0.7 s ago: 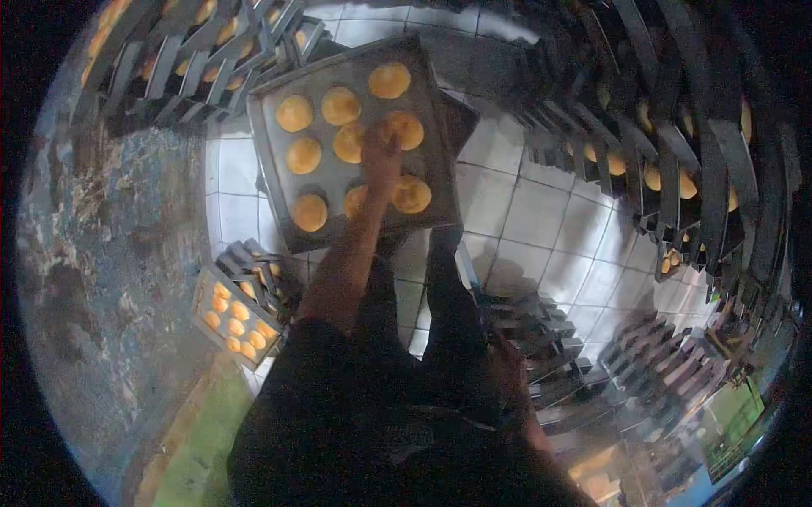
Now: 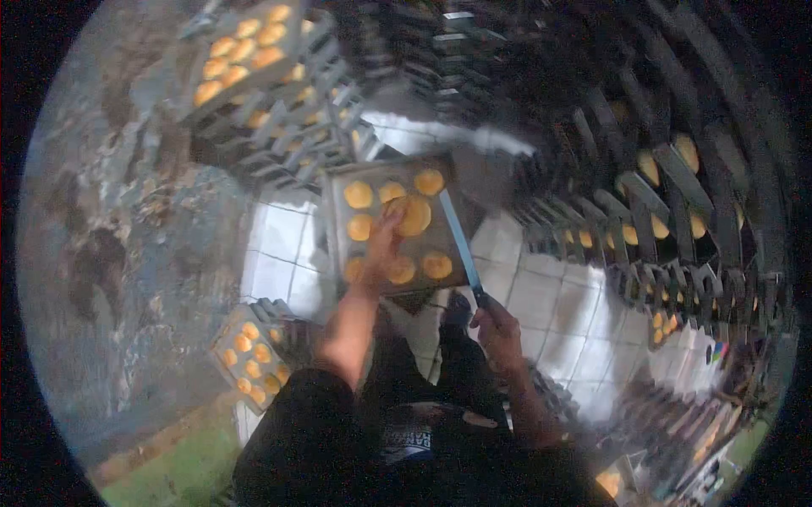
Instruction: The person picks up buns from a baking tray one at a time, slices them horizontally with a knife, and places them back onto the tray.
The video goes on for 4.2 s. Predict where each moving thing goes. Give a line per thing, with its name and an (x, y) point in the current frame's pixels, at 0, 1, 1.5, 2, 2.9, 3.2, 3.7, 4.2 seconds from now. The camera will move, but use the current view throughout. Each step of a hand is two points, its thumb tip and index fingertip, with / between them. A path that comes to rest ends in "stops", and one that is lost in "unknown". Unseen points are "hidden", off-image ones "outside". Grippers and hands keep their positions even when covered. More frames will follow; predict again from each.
long knife with dark handle: (466, 256) (347, 292) (373, 301) (383, 277) (424, 241) (455, 297) (483, 317) (462, 225)
round golden bun: (410, 215) (308, 234) (332, 255) (376, 261) (433, 246) (431, 236) stops
round golden bun: (429, 181) (429, 181) (429, 181) (429, 181) (429, 181) (429, 181) (432, 182) (404, 186)
left hand: (403, 208)/(403, 201) (278, 218)/(294, 209) (313, 245)/(326, 229) (364, 251)/(371, 241) (421, 238)/(420, 228) (421, 222)/(423, 221) (432, 180)/(425, 179) (390, 178)/(397, 177)
right hand: (477, 314)/(480, 301) (377, 352)/(384, 321) (397, 360)/(405, 330) (406, 331)/(413, 307) (443, 291)/(444, 280) (477, 348)/(476, 341) (507, 361)/(500, 356) (481, 283)/(479, 267)

